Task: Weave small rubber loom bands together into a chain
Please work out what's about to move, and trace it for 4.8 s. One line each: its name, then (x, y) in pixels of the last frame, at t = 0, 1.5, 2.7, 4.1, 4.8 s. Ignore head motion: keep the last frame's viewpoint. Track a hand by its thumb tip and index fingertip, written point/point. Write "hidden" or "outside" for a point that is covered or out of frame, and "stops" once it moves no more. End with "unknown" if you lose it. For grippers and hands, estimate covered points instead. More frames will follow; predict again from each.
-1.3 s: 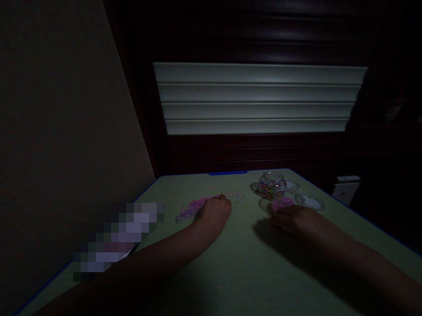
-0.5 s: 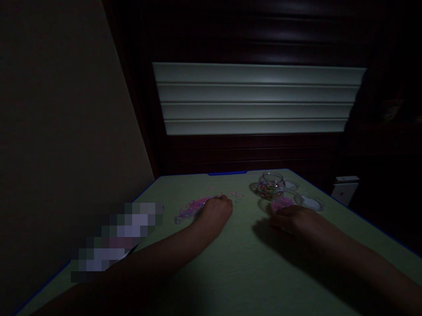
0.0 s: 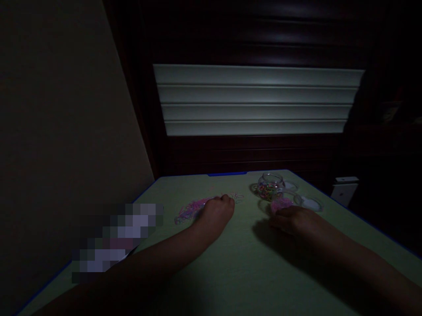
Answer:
left hand: (222, 209)/(226, 207) (250, 214)/(252, 219) (259, 216)/(260, 218) stops
right hand: (276, 229)/(278, 237) (279, 225)/(280, 233) (272, 228)/(275, 230) stops

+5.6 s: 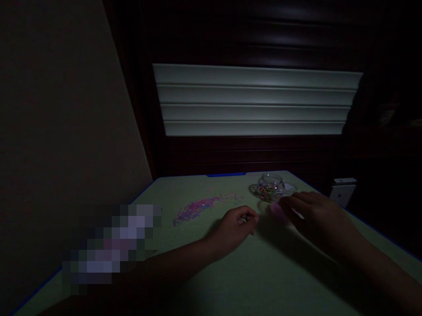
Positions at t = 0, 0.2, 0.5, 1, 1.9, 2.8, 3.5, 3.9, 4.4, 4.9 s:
small pink loom band: (278, 202) (286, 196) hidden hidden hidden hidden hidden hidden hidden hidden
left hand: (259, 219)/(259, 222) (258, 219)/(259, 222) (258, 220)/(258, 223) (257, 221)/(258, 223) (257, 220)/(258, 223) (258, 221)/(259, 224) (259, 222)/(260, 226) (247, 214)/(249, 218) (224, 210)/(229, 207) (216, 211)/(220, 208)
right hand: (286, 209)/(283, 209) (296, 202)/(291, 199) (299, 199)/(296, 200) (300, 202)/(295, 203) (299, 203)/(294, 200) (293, 204)/(289, 205) (281, 222)/(279, 229) (280, 222)/(276, 226) (280, 223)/(278, 229) (281, 223)/(278, 229)

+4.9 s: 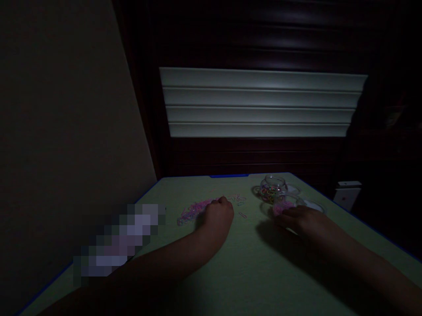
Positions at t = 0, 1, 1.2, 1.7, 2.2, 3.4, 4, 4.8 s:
left hand: (219, 212)/(223, 209) (217, 213)/(219, 211) (214, 213)/(216, 213) (215, 213)/(217, 213) (216, 212)/(219, 210) (225, 211)/(229, 208) (240, 216)/(244, 216) (250, 215)/(252, 219)
right hand: (283, 225)/(280, 231) (280, 226)/(280, 232) (281, 227)/(278, 231) (281, 227)/(278, 232) (281, 227)/(279, 232) (281, 227)/(277, 230) (281, 225)/(277, 229) (282, 219)/(278, 223)

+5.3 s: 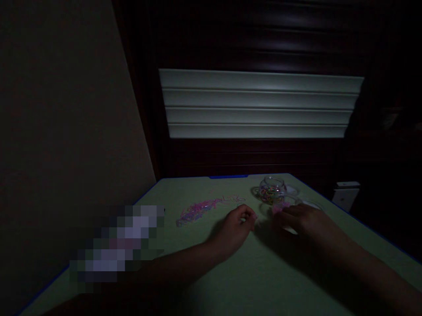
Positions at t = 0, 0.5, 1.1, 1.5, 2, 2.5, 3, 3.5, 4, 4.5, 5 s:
small pink loom band: (256, 219) (263, 221) (266, 221) (266, 219) (272, 214) (281, 205) hidden hidden hidden hidden hidden
left hand: (256, 215)/(255, 220) (265, 221)/(267, 224) (265, 221)/(267, 225) (263, 218)/(262, 223) (260, 220)/(260, 224) stops
right hand: (279, 225)/(277, 227) (272, 240)/(274, 234) (276, 231)/(275, 235) (278, 226)/(279, 234) (280, 221)/(276, 225) (290, 211)/(286, 210) (301, 206)/(297, 206) (300, 207)/(300, 211) (299, 208)/(298, 211) (298, 207)/(295, 207) (285, 215)/(284, 218)

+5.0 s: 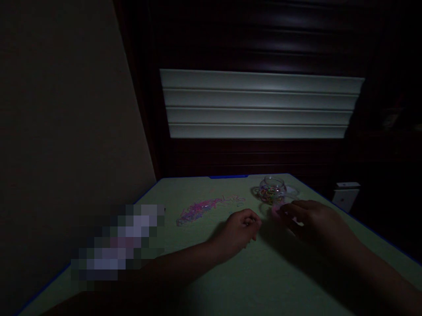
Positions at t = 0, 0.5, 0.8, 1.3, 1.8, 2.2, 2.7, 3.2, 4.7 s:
left hand: (261, 222)/(260, 226) (261, 223)/(261, 228) (242, 218)/(245, 221) (219, 210)/(225, 207) (219, 212)/(223, 210) (220, 212)/(224, 210) (220, 211)/(225, 208) (220, 211)/(225, 208) (247, 232)/(253, 229)
right hand: (285, 214)/(284, 218) (281, 231)/(281, 238) (280, 231)/(281, 239) (279, 231)/(282, 240) (279, 231)/(279, 239) (278, 233)/(278, 239) (278, 233)/(280, 239) (280, 233)/(280, 239) (279, 221)/(277, 225)

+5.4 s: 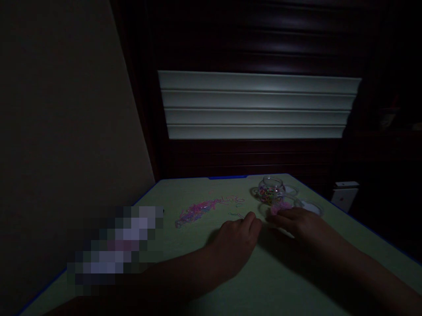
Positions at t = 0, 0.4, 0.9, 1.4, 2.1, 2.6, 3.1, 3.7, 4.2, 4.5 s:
small pink loom band: (262, 221) (266, 222) (268, 224) (271, 221) (281, 208) hidden hidden hidden hidden hidden
right hand: (275, 229)/(274, 232) (275, 231)/(274, 237) (277, 233)/(276, 240) (281, 228)/(279, 235) (285, 212)/(286, 216) (298, 208)/(297, 212) (297, 210)/(298, 214) (287, 212)/(288, 214) (281, 229)/(279, 236) (280, 232)/(280, 239)

